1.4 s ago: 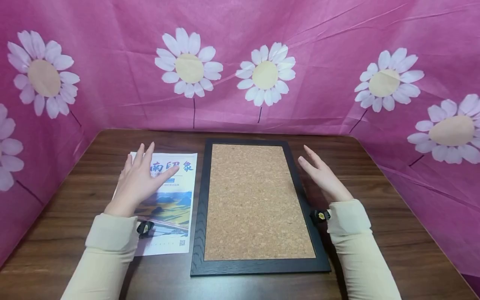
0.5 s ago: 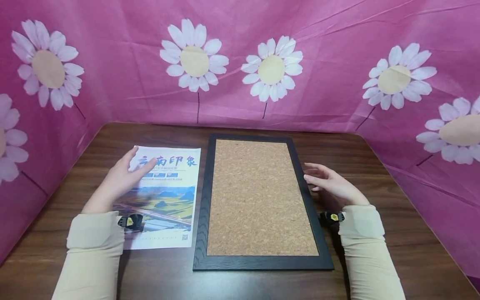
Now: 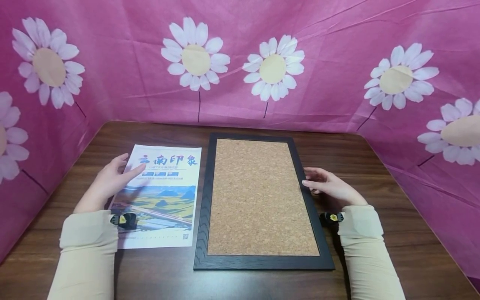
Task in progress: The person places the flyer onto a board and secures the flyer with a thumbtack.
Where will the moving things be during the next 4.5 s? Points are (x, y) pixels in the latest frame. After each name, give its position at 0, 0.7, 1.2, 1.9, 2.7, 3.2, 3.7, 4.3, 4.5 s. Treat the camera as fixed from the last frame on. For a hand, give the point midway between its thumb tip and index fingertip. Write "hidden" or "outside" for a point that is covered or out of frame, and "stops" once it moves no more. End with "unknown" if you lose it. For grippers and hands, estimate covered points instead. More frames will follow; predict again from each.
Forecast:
landscape travel flyer: (161, 193) (162, 192) (159, 183) (169, 181) (202, 196) (214, 194) (232, 193) (245, 193) (249, 191)
left hand: (135, 160) (131, 177) (128, 173) (144, 168) (177, 175) (188, 177) (202, 184) (214, 185) (218, 184)

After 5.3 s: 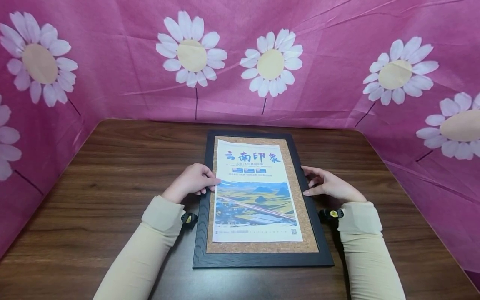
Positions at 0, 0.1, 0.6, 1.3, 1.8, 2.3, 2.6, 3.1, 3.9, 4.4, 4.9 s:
red thumbtack: hidden hidden hidden (320, 176) (318, 177) (317, 176) (310, 165) (290, 153) (254, 147) stops
left hand: (222, 184) (222, 185) (220, 184) (215, 182) (213, 174) stops
right hand: (309, 180) (310, 180) (313, 171) (327, 172) (323, 177) (324, 175) (317, 164) (297, 153) (259, 146) (254, 148) (254, 147)

